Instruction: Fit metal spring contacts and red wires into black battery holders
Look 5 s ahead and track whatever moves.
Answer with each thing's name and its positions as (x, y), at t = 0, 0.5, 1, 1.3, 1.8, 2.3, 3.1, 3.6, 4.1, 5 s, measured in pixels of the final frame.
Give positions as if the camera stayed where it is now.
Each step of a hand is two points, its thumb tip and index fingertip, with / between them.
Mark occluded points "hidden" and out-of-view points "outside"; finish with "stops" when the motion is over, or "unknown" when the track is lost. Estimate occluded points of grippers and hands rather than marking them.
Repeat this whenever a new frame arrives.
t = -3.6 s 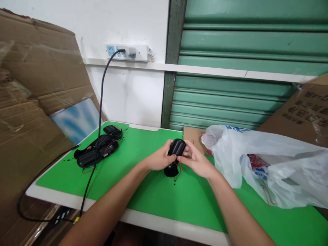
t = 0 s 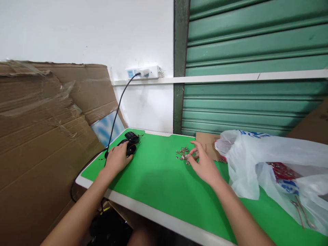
black battery holder: (125, 144) (153, 145) (159, 137) (182, 138) (200, 140) (188, 152) (185, 154) stops
black battery holder: (129, 150) (154, 162) (161, 160) (161, 160) (160, 153) (142, 151) stops
left hand: (131, 154)/(128, 142) (159, 142)/(152, 130) (155, 128)/(151, 125) (174, 132)/(174, 131) (168, 164)/(172, 155) (175, 139)/(177, 135) (185, 147)/(190, 143) (183, 150)/(184, 141) (183, 153)/(186, 142) (183, 152)/(187, 143)
right hand: (188, 155)/(190, 144) (179, 162)/(178, 160) (174, 165)/(175, 160) (187, 150)/(192, 138) (205, 139)/(202, 142) (196, 145)/(196, 149) (191, 148)/(193, 148) (188, 153)/(183, 151) (190, 154)/(189, 143) (190, 155)/(190, 143)

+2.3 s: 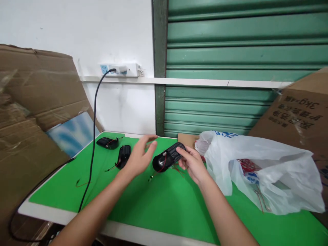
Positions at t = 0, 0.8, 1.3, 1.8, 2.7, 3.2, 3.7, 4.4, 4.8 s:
left hand: (156, 143)/(159, 139) (167, 151)/(172, 147) (165, 155)/(167, 144) (165, 157)/(168, 145) (165, 156)/(169, 146) stops
right hand: (177, 149)/(178, 152) (172, 152)/(174, 152) (170, 157)/(164, 155) (172, 158)/(170, 147) (172, 159)/(172, 146) (173, 159)/(172, 147) (172, 159)/(172, 149) (172, 159)/(174, 151) (171, 158)/(176, 152)

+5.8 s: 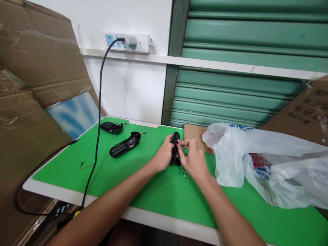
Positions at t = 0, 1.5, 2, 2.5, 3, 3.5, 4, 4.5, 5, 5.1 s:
black battery holder: (175, 149) (180, 152) (179, 152) (179, 153) (180, 153) (177, 150) (177, 147) (166, 141) (165, 144) (165, 144)
left hand: (172, 144)/(176, 136) (180, 150)/(182, 133) (179, 151)/(182, 133) (178, 152)/(181, 133) (179, 152)/(182, 133) (178, 146)/(181, 131) (177, 143)/(176, 129) (164, 130)/(170, 131) (164, 134)/(172, 138) (164, 135)/(172, 140)
right hand: (180, 147)/(182, 145) (181, 152)/(181, 133) (180, 153)/(180, 135) (179, 152)/(180, 135) (179, 152)/(180, 136) (181, 145)/(180, 133) (185, 141)/(185, 133) (183, 155)/(183, 156) (185, 151)/(184, 152) (185, 150)/(184, 151)

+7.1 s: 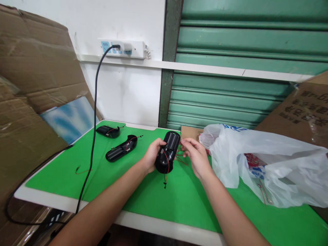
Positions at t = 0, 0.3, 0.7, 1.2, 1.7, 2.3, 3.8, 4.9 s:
metal spring contact with red wire: (180, 142) (183, 139) (175, 145) (172, 147) stops
right hand: (181, 141)/(180, 143) (185, 139)/(184, 141) (176, 145)/(175, 148) (175, 147)/(174, 148) (174, 149)/(172, 148) stops

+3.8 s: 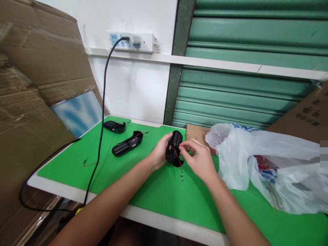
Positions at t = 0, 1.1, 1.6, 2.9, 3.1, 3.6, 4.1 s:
left hand: (173, 133)/(183, 139) (174, 135)/(177, 132) (174, 140)/(176, 131) (186, 150)/(187, 132) (186, 150)/(186, 132) (185, 150)/(186, 132) (183, 150)/(184, 133)
right hand: (182, 147)/(180, 147) (182, 148)/(179, 148) (181, 148)/(178, 147) (186, 150)/(185, 130) (186, 150)/(185, 130) (184, 152)/(184, 131) (182, 151)/(183, 132)

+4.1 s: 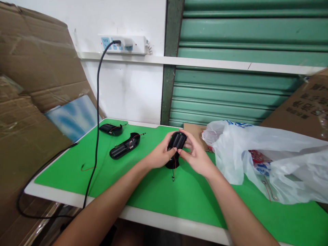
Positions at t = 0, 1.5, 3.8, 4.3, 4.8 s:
right hand: (178, 150)/(178, 131) (181, 149)/(181, 128) (181, 139)/(181, 131) (187, 136)/(185, 130) (185, 143)/(183, 136)

